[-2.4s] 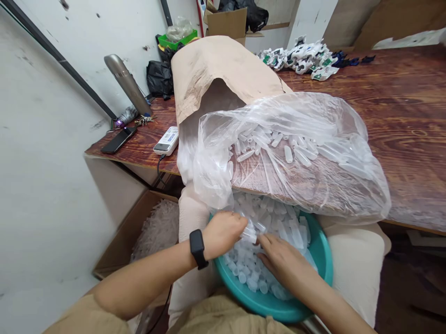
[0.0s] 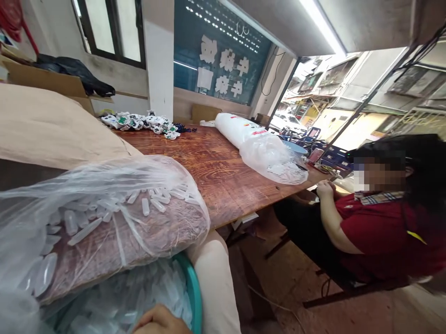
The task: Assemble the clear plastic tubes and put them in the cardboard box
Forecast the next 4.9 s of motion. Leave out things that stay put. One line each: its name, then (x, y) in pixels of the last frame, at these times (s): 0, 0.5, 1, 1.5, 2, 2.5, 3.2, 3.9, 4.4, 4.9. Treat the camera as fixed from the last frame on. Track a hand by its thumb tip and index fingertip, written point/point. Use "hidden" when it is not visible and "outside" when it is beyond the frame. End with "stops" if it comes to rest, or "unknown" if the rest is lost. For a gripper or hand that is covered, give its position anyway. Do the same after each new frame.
bunch of clear plastic tubes: hidden hidden outside outside (110, 333) outside outside outside outside outside

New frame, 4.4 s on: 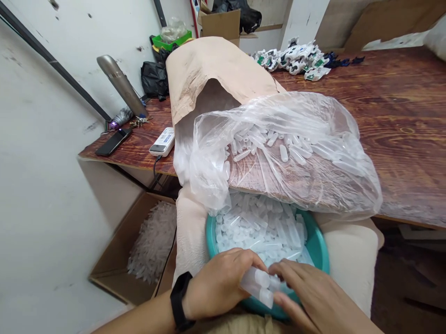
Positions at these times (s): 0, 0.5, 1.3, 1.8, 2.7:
bunch of clear plastic tubes: (259, 284) (264, 281) (249, 229) (238, 228) (246, 243)
left hand: (254, 284)/(263, 273) (254, 275)/(272, 261) (260, 241)/(256, 234) (256, 228)/(252, 221) (267, 244)/(259, 237)
right hand: (272, 287)/(272, 287) (272, 278)/(268, 279) (274, 235)/(265, 233) (273, 249)/(269, 237) (279, 256)/(271, 255)

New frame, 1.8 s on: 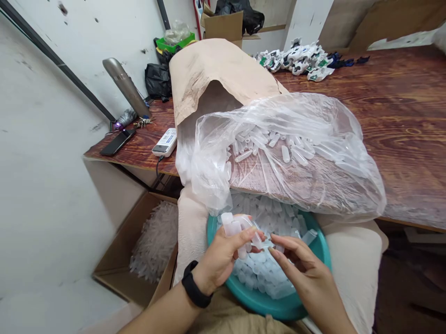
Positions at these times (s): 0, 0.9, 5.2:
bunch of clear plastic tubes: (238, 228) (247, 243) hidden
left hand: (256, 228)/(252, 221) (267, 244)/(260, 237) (269, 273)/(270, 258)
right hand: (273, 249)/(269, 238) (279, 256)/(271, 256) unknown

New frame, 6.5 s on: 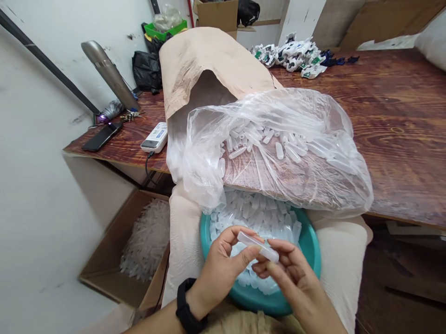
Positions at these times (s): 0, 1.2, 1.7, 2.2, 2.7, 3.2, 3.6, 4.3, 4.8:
bunch of clear plastic tubes: (257, 247) (257, 231) (247, 234) (239, 240) (246, 250) (253, 262) (259, 265) (260, 251) (255, 262)
left hand: (259, 247)/(255, 238) (258, 234)/(260, 229) (256, 242)/(254, 233) (254, 242)/(254, 240) (257, 258)/(254, 247) (261, 269)/(260, 258) (267, 276)/(266, 263) (267, 260)/(264, 250) (254, 268)/(255, 260)
right hand: (275, 255)/(264, 247) (278, 240)/(272, 235) (273, 268)/(258, 266) (265, 264)/(251, 266) (272, 256)/(264, 244) (273, 264)/(262, 252) (274, 273)/(271, 275) (271, 253)/(281, 272) (283, 281)/(267, 271)

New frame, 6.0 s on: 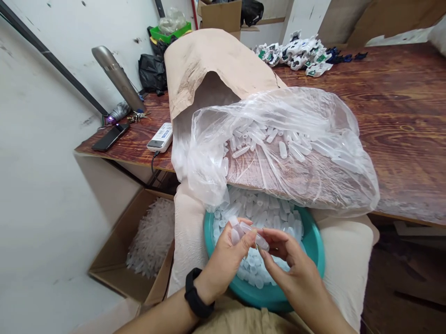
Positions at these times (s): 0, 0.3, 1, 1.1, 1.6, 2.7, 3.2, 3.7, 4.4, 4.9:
bunch of clear plastic tubes: (243, 233) (242, 232) (252, 237) (255, 235) (264, 228) (263, 257) (260, 257) (266, 273) (264, 278) (267, 249)
left hand: (254, 229)/(249, 224) (252, 228)/(247, 224) (266, 235)/(260, 228) (269, 234)/(263, 227) (274, 235)/(270, 230) (281, 274)/(272, 260) (277, 276)/(270, 261) (274, 282)/(274, 268) (269, 286)/(270, 277) (265, 256)/(263, 247)
right hand: (262, 249)/(260, 233) (267, 249)/(263, 240) (276, 247)/(265, 246) (274, 248)/(267, 247) (282, 270)/(276, 267) (289, 244)/(280, 236) (289, 269)/(276, 251) (286, 278)/(290, 280) (281, 284)/(292, 303) (289, 259)/(283, 259)

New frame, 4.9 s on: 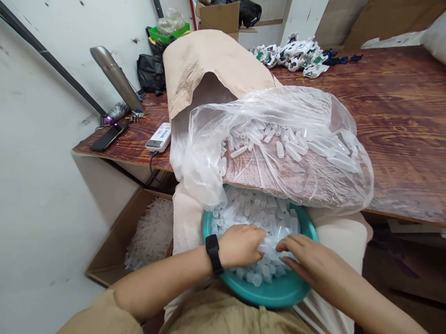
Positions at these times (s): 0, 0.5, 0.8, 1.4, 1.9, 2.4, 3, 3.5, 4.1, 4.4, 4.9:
bunch of clear plastic tubes: (265, 247) (254, 231) (242, 227) (237, 231) (242, 236) (245, 239) (214, 238) hidden hidden hidden hidden
clear plastic tube: hidden hidden hidden hidden hidden hidden hidden hidden hidden (239, 218) (252, 243)
left hand: (263, 254)/(261, 245) (266, 245)/(262, 234) (260, 235)/(252, 221) (254, 230)/(240, 224) (261, 237)/(244, 229) (262, 240)/(247, 231) (223, 228)/(217, 218) (143, 209)/(128, 205) (234, 217)/(235, 214) (239, 221)/(243, 216) (256, 248)/(260, 238)
right hand: (286, 256)/(280, 257) (294, 263)/(275, 263) (278, 262)/(265, 265) (267, 248)/(265, 236) (275, 249)/(269, 252) (270, 257)/(264, 260) (263, 264)/(265, 276) (261, 257)/(258, 261) (253, 252)/(246, 250) (262, 243)/(258, 239) (264, 250)/(259, 230)

